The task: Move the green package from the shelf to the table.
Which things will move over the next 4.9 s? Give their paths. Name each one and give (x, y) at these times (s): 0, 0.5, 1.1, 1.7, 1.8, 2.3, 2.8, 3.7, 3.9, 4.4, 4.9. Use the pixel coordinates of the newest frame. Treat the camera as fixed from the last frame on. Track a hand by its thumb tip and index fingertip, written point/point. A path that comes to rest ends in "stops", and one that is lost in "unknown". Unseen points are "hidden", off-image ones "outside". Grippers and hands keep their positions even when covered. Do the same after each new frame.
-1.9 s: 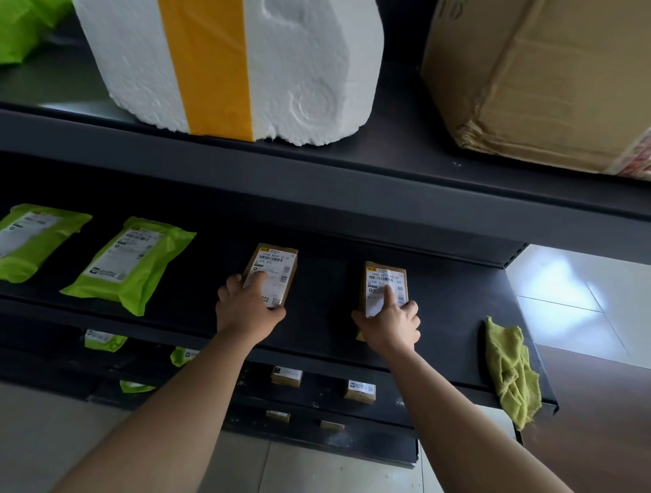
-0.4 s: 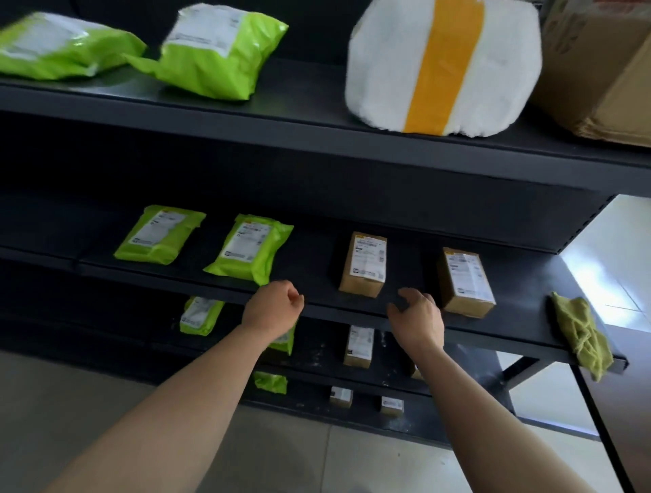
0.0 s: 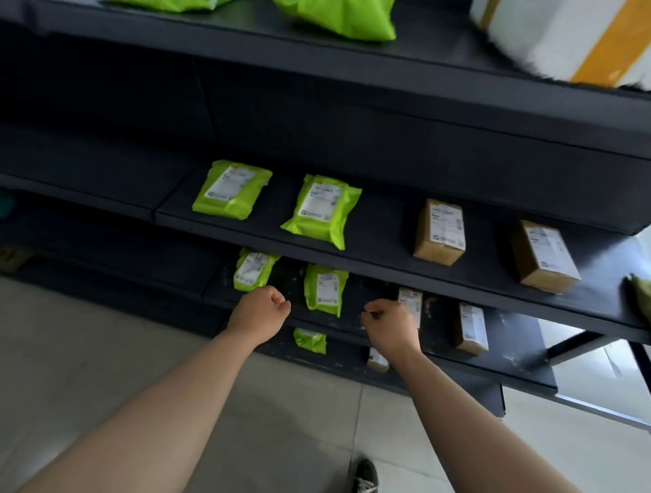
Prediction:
small green package with white label: (254, 269) (254, 269) (251, 271) (259, 272) (262, 273) (266, 288) (291, 312) (565, 492) outside outside outside
green package with white label: (325, 289) (325, 289) (325, 289) (316, 287) (317, 287) (314, 293) (340, 329) outside outside outside outside
left hand: (287, 300)/(285, 302) (259, 306)/(254, 303) (256, 287)/(244, 274) (262, 289)/(259, 269) (264, 288)/(261, 270) (269, 304)/(266, 285) (288, 337)/(291, 311) outside/(555, 477) outside outside outside
right hand: (367, 311)/(365, 304) (307, 312)/(308, 303) (290, 301)/(294, 294) (306, 294)/(320, 277) (308, 295)/(324, 278) (308, 306)/(323, 287) (327, 344)/(353, 327) outside outside outside outside

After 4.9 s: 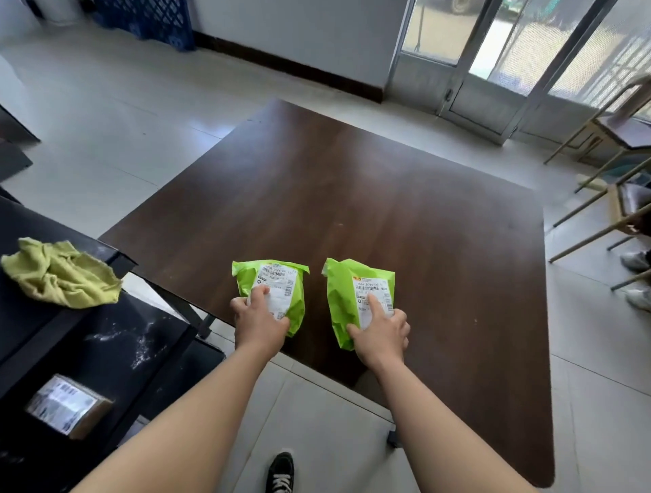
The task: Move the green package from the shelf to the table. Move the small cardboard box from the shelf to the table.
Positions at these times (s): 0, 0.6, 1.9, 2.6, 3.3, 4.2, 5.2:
small green package with white label: (272, 292) (260, 279) stops
green package with white label: (360, 300) (340, 285) hidden hidden hidden (342, 292) (342, 292)
small cardboard box with label: outside outside outside outside outside (146, 409) (416, 300)
small cardboard box with label: (68, 406) (68, 406) (68, 406) (64, 401) (78, 420) (241, 341) (477, 298)
left hand: (285, 317)/(265, 288) (278, 307)/(248, 286) outside outside outside (183, 420)/(122, 413) (438, 315)/(399, 293)
right hand: (349, 320)/(373, 291) (326, 299)/(346, 274) outside/(54, 484) (48, 441)/(54, 407) (70, 456)/(65, 429) (242, 390)/(238, 336) (475, 323)/(484, 291)

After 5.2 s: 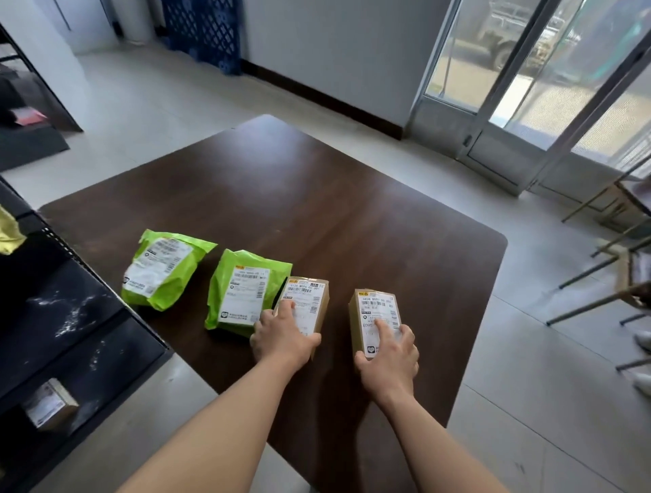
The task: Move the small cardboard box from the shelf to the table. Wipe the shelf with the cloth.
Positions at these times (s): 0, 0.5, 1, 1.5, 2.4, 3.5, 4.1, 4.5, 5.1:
yellow-green cloth: (9, 232) (9, 232) (9, 232) (9, 232) outside outside outside outside outside
left hand: (320, 330)/(289, 300) (318, 339)/(288, 304) (225, 309)/(219, 305) outside outside outside unknown
right hand: (358, 347)/(381, 316) (351, 348)/(372, 323) (288, 317)/(288, 297) (70, 303)/(69, 280) outside outside outside unknown

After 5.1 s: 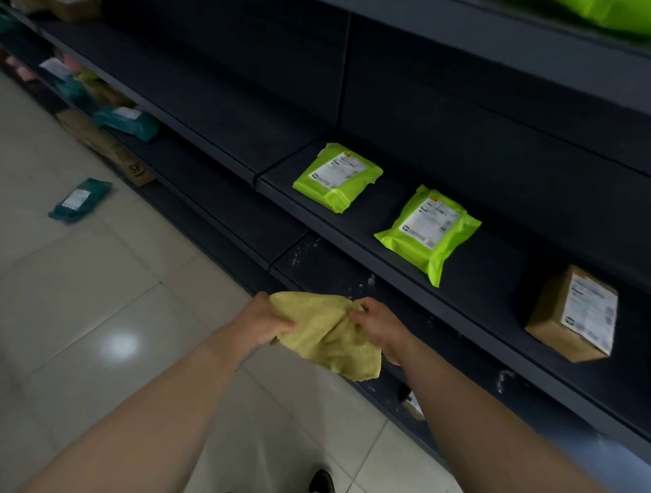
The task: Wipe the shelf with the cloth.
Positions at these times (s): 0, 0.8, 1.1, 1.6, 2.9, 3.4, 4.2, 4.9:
yellow-green cloth: (328, 332) (279, 273) (292, 270) (310, 268) (327, 288) (308, 263) (328, 252) (341, 244)
left hand: (296, 324)/(279, 307) (259, 268)/(263, 263) (275, 265)/(281, 262) (270, 251)/(274, 244) (277, 259)/(279, 253) (282, 253)/(286, 242) (291, 251)/(299, 235) (308, 245)/(306, 234)
right hand: (349, 313)/(345, 310) (313, 279)/(314, 273) (323, 271)/(324, 268) (301, 263)/(318, 254) (329, 291)/(324, 276) (300, 264)/(300, 254) (320, 252)/(321, 238) (331, 239)/(336, 227)

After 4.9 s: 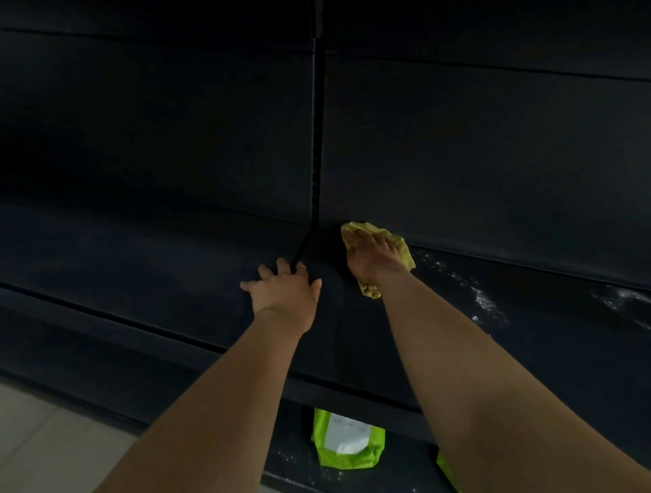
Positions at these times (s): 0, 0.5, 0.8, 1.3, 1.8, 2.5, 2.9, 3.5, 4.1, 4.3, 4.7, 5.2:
yellow-green cloth: (377, 254) (430, 276) (423, 294) (529, 351) (435, 352) (510, 344) (461, 287) (566, 317) (623, 390) (642, 416) (641, 413) outside
left hand: (315, 277)/(297, 259) (313, 279)/(298, 258) (316, 281)/(307, 260) (337, 323)/(332, 304) (327, 339)/(329, 304) (388, 325)/(390, 294) (402, 307)/(396, 285) (399, 311)/(397, 279) (426, 349)/(432, 318) (455, 371)/(454, 334) (497, 365)/(451, 327) (515, 374)/(503, 335)
right hand: (353, 251)/(350, 228) (396, 274)/(404, 249) (389, 287)/(394, 262) (479, 340)/(489, 309) (395, 356)/(393, 319) (477, 351)/(457, 316) (433, 289)/(420, 266) (522, 303)/(530, 283) (569, 371)/(572, 336) (574, 393)/(581, 354) (589, 404)/(574, 359) outside/(611, 362)

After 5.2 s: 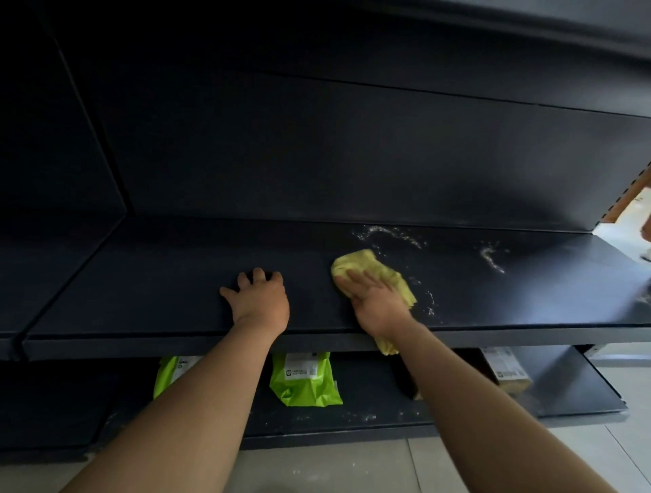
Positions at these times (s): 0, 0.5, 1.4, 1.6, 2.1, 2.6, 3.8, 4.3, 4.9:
yellow-green cloth: (372, 288) (372, 259) (382, 240) (398, 250) (391, 270) (423, 285) (429, 239) (448, 266) (477, 284)
left hand: (277, 293)/(276, 270) (282, 273)/(280, 256) (288, 262)/(282, 252) (286, 264)/(279, 251) (288, 263)/(281, 261) (346, 272)/(336, 275) (349, 265)/(347, 241) (349, 272)/(347, 246) (329, 289)/(326, 276)
right hand: (355, 294)/(339, 271) (361, 264)/(341, 244) (358, 237)/(363, 224) (372, 247)/(378, 235) (364, 269)/(367, 249) (399, 293)/(389, 269) (408, 234)/(406, 222) (420, 264)/(422, 245) (447, 282)/(446, 261)

